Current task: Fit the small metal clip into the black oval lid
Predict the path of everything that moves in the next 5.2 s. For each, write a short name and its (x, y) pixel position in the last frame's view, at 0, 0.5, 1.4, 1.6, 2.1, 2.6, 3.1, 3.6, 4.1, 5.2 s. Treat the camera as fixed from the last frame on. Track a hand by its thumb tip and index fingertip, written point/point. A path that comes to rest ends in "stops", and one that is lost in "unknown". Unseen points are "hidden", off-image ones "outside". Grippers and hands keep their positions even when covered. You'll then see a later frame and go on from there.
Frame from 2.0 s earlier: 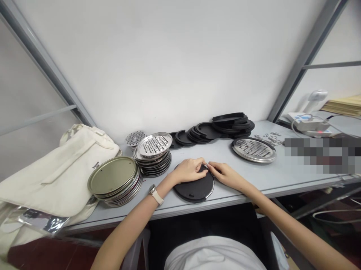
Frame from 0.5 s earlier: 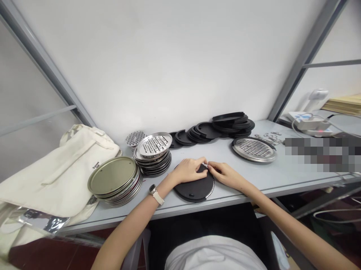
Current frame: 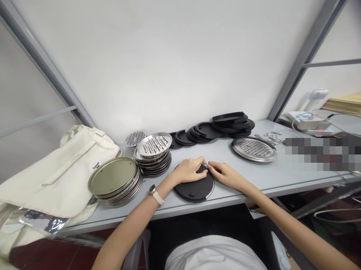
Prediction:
left hand: (206, 172)/(205, 166) (207, 172)/(204, 166) (205, 171)/(205, 167) (203, 170)/(205, 167) (205, 171)/(200, 169) (207, 174)/(202, 173) (204, 169)/(200, 168) (206, 174)/(202, 173) (207, 172)/(209, 159) (205, 170)/(210, 159)
right hand: (207, 167)/(212, 175) (208, 168)/(213, 176) (209, 167)/(214, 175) (211, 164)/(217, 171) (209, 164)/(214, 173) (208, 167)/(204, 173) (208, 166)/(212, 177) (208, 168)/(205, 173) (207, 166)/(210, 177) (207, 165)/(208, 175)

